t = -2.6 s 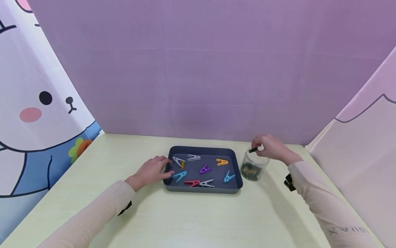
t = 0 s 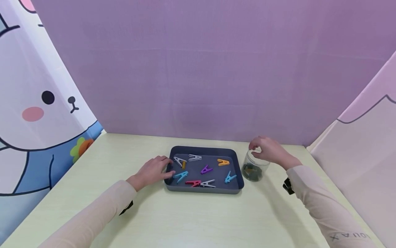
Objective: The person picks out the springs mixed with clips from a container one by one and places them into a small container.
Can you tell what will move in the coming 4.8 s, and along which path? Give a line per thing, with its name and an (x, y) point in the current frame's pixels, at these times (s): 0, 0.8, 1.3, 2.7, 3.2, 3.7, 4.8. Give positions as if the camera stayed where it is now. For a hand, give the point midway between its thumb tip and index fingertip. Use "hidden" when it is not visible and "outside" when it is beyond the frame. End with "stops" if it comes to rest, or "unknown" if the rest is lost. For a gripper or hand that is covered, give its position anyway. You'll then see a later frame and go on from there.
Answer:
right hand: (250, 152) (228, 163) (216, 167) (186, 166) stops

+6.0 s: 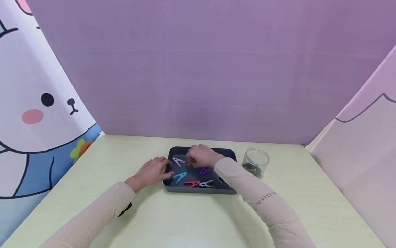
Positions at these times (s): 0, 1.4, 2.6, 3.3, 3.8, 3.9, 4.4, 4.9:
yellow spring: (191, 163) (223, 153) (252, 151) (255, 156) (254, 158) hidden hidden hidden
right hand: (190, 164) (222, 155) (253, 153) (255, 158) (255, 159) (255, 159) (255, 158) (256, 155)

